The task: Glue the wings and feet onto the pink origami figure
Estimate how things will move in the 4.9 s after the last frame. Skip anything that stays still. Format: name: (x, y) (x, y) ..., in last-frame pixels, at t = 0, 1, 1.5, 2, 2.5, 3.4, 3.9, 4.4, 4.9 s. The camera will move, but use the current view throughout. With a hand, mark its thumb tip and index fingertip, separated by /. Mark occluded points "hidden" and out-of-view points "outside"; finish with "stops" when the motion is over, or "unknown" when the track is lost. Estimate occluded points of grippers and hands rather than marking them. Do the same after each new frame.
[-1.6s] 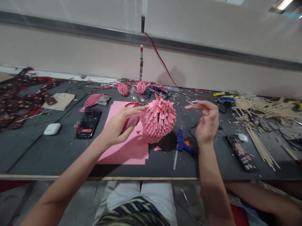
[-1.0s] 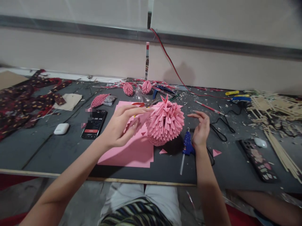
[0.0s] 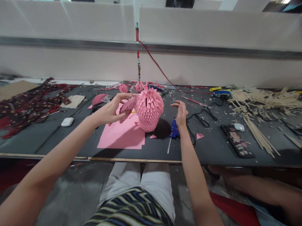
left hand: (127, 114)/(131, 98) (128, 112)/(131, 97) (129, 111)/(127, 96) (131, 106)/(130, 101) (133, 106)/(130, 98) (126, 112)/(125, 110) (129, 113)/(127, 113) (130, 113)/(126, 103) (130, 112)/(127, 102)
right hand: (182, 103)/(175, 102) (141, 94)/(136, 91) (134, 91)/(134, 93) (135, 91)/(136, 93) (137, 90)/(136, 92) (133, 90)/(135, 93) (131, 90)/(135, 94) (130, 91)/(134, 93) (129, 90)/(132, 92)

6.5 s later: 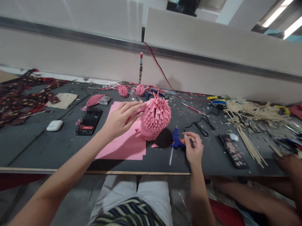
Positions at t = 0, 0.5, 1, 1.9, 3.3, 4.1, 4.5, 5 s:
left hand: (139, 116)/(145, 106) (144, 118)/(145, 105) (144, 116)/(145, 103) (142, 112)/(143, 101) (141, 107)/(141, 106) (144, 117)/(146, 100) (141, 109)/(146, 98) (140, 109)/(141, 104)
right hand: (185, 136)/(185, 134) (185, 143)/(185, 142) (171, 126)/(180, 111) (145, 104)/(139, 100) (146, 100)/(139, 101) (145, 101)/(139, 102) (153, 93)/(140, 92) (153, 100)/(153, 82)

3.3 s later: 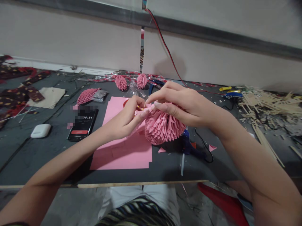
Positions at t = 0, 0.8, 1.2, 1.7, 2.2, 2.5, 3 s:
left hand: (147, 112)/(146, 108) (153, 127)/(154, 101) (148, 115)/(154, 98) (146, 114)/(148, 107) (148, 116)/(150, 104) (150, 117)/(152, 105) (149, 119)/(153, 101)
right hand: (159, 107)/(145, 106) (157, 109)/(145, 107) (174, 100)/(149, 95) (169, 107)/(171, 78) (169, 105)/(171, 108) (169, 106)/(170, 108) (169, 114)/(151, 104)

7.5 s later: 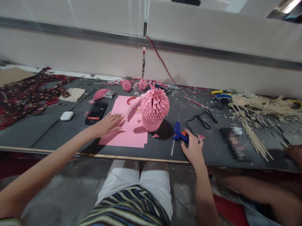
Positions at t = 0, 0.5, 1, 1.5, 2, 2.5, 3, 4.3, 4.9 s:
pink origami wing: (100, 94) (104, 92) (106, 103) (112, 134) (134, 143) (138, 142) stops
blue hot glue gun: (178, 133) (178, 131) (180, 132) (186, 133) (178, 150) (163, 149) (164, 148) (163, 149) (162, 151)
left hand: (121, 127)/(123, 117) (114, 94)/(108, 93) unknown
right hand: (183, 142)/(184, 130) (183, 137)/(182, 129) (181, 137)/(184, 133) (181, 134)/(184, 137) (170, 153)/(170, 154) (159, 153)/(158, 155) (158, 150)/(160, 153) (155, 152)/(160, 156) (153, 153)/(161, 160)

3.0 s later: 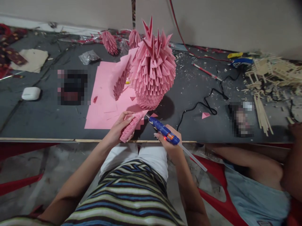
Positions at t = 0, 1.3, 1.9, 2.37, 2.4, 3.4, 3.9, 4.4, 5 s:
right hand: (157, 133)/(158, 136) (152, 134)/(158, 138) (150, 136)/(159, 143) (155, 132)/(160, 138) (155, 132)/(161, 138) (157, 131)/(159, 134) (152, 132)/(155, 139) unknown

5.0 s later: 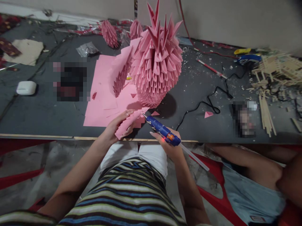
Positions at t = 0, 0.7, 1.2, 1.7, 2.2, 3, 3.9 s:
blue hot glue gun: (162, 130) (165, 128) (171, 128) (168, 129) (168, 128) (168, 131) (165, 133)
right hand: (151, 134)/(158, 139) (153, 130)/(159, 137) (160, 130)/(163, 136) (156, 133)/(160, 136) (156, 130)/(159, 136) (158, 133)/(163, 142) (157, 135)/(162, 143)

